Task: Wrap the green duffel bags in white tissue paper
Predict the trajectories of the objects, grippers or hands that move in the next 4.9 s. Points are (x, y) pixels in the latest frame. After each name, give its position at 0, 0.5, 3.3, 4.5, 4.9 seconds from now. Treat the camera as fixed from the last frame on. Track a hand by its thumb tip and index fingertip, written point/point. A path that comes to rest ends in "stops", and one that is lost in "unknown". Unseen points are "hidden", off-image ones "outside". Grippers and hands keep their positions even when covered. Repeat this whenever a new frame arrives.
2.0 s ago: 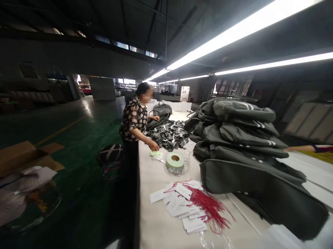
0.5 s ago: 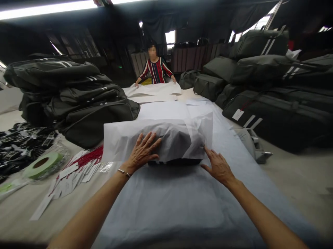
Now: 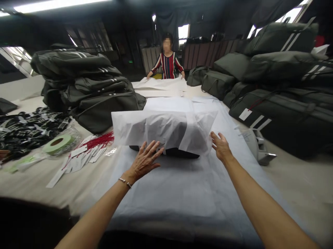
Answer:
white tissue paper sheet: (164, 133) (167, 134) (153, 138) (162, 126) (165, 128)
left hand: (160, 162)/(164, 148) (189, 146)/(193, 132) (98, 101)/(102, 112) (171, 118)/(173, 124) (160, 121)/(160, 125)
right hand: (212, 132)/(218, 132) (217, 133)/(222, 132) (189, 140)/(189, 140) (183, 115)/(184, 118) (184, 111)/(183, 113)

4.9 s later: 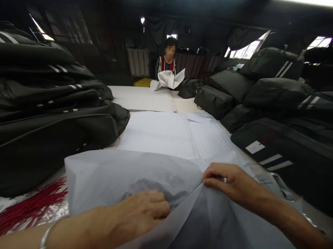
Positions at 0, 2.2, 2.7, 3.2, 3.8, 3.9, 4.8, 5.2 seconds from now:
white tissue paper sheet: (161, 190) (146, 214) (148, 209) (134, 212) (133, 204) (138, 206) (164, 199) (185, 196)
right hand: (204, 180)/(204, 184) (201, 181)/(204, 180) (286, 191)/(278, 166) (261, 198)/(276, 182) (199, 197)/(199, 175) (199, 197)/(199, 174) (312, 199)/(283, 187) (323, 216)/(311, 217)

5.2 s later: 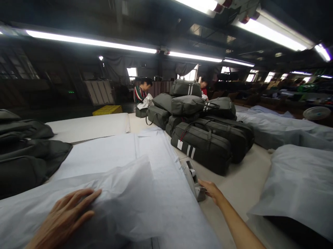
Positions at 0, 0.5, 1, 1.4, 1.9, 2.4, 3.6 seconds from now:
white tissue paper sheet: (81, 207) (70, 219) (53, 239) (61, 223) (71, 214) (57, 226) outside
left hand: (92, 209)/(98, 193) (92, 210)/(98, 193) (98, 218)/(100, 195) (98, 218)/(99, 196) (99, 218)/(99, 197) (100, 220)/(99, 199) outside
right hand: (199, 179)/(200, 184) (203, 193)/(204, 200) (136, 197)/(141, 199) (103, 190)/(105, 186) (106, 190)/(101, 179) (111, 170)/(112, 160) outside/(14, 218)

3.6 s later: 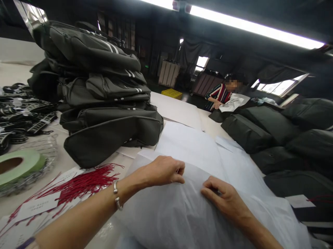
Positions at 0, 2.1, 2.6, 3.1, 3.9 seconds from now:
white tissue paper sheet: (198, 211) hidden hidden (217, 236) (180, 198)
right hand: (202, 190)/(206, 196) outside unknown

